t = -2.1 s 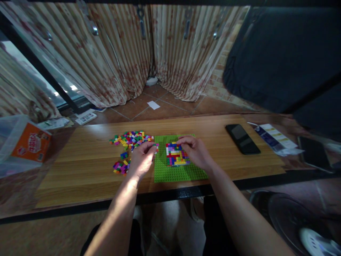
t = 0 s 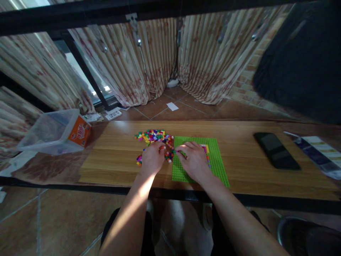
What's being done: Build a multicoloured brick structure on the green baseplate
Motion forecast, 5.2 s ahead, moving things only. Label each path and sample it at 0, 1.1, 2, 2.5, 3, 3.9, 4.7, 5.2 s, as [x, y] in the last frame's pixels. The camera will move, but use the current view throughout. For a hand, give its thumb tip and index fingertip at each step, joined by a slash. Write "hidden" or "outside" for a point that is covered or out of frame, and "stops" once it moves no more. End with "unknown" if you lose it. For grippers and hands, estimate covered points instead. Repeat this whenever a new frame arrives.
small white brick: hidden hidden hidden [187, 145] [198, 146] hidden hidden [194, 145]
left hand: [162, 149]/[166, 147] [154, 141]/[156, 136] [160, 141]/[160, 139] [187, 148]/[189, 148] [195, 150]/[200, 145] [195, 149]/[197, 137] [195, 151]/[197, 136] [161, 138]/[162, 129]
right hand: [177, 152]/[175, 153] [183, 145]/[179, 147] [196, 141]/[192, 141] [209, 135]/[204, 135] [211, 136]/[205, 136] [200, 145]/[196, 141] [200, 146]/[195, 142] [199, 147]/[194, 144]

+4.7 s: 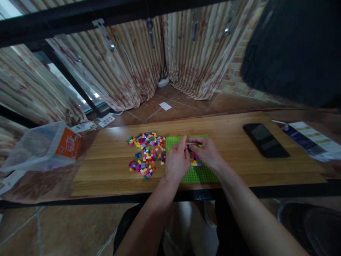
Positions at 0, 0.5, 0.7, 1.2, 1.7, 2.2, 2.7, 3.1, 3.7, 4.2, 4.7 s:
small pink brick: hidden hidden hidden hidden [158, 143] [182, 146] [188, 147] [190, 147] hidden hidden hidden
left hand: [186, 151]/[187, 136] [152, 141]/[152, 132] [157, 142]/[157, 135] [151, 147]/[156, 145] [157, 144]/[160, 142] [181, 151]/[183, 145] [185, 150]/[190, 149] [187, 153]/[192, 144] [187, 152]/[191, 141] stops

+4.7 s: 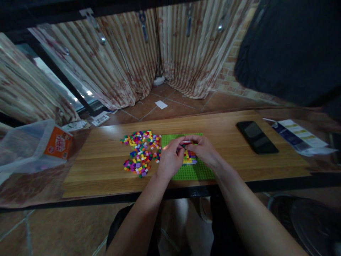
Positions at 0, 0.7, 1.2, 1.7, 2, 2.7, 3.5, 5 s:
left hand: [182, 150]/[187, 139] [145, 143]/[147, 137] [146, 143]/[148, 139] [151, 140]/[151, 139] [169, 143]/[171, 143] [175, 143]/[176, 144] stops
right hand: [185, 148]/[180, 142] [183, 142]/[182, 140] [184, 141]/[182, 140] [186, 138]/[183, 139] [186, 138]/[181, 138] [180, 142]/[175, 142] [179, 145]/[173, 141] [180, 141]/[176, 139]

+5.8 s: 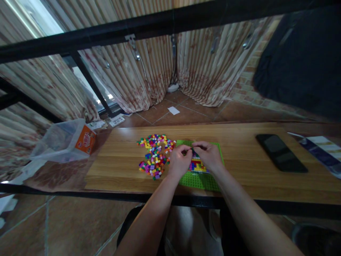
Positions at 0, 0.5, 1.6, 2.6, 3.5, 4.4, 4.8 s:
small purple brick: hidden hidden [184, 145] [190, 147] stops
left hand: [190, 151]/[194, 150] [159, 147]/[158, 146] [182, 147]/[186, 145] [188, 147]/[191, 147] [188, 148]/[193, 147] [177, 148]/[181, 144] [159, 153]/[164, 151]

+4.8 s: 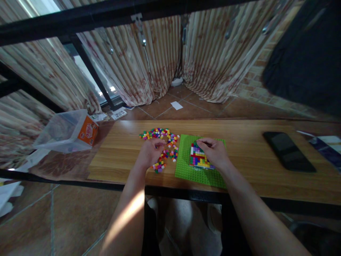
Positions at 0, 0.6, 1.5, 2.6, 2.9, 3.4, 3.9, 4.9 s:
left hand: [162, 147]/[167, 145] [177, 151]/[177, 151] [188, 146]/[190, 145] [192, 145]/[194, 142] [192, 146]/[194, 142] [193, 146]/[195, 144] [160, 144]/[164, 142] [172, 147]/[173, 147]

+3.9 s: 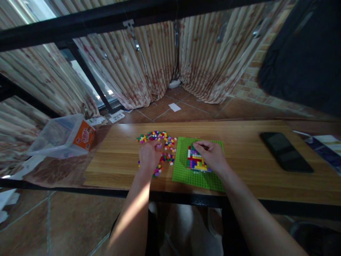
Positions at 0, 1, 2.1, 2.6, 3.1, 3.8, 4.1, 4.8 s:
left hand: [157, 147]/[162, 145] [169, 151]/[171, 150] [189, 146]/[194, 145] [189, 146]/[190, 136] [189, 146]/[191, 138] [185, 148]/[189, 137] [188, 152]/[187, 138] [167, 152]/[169, 150]

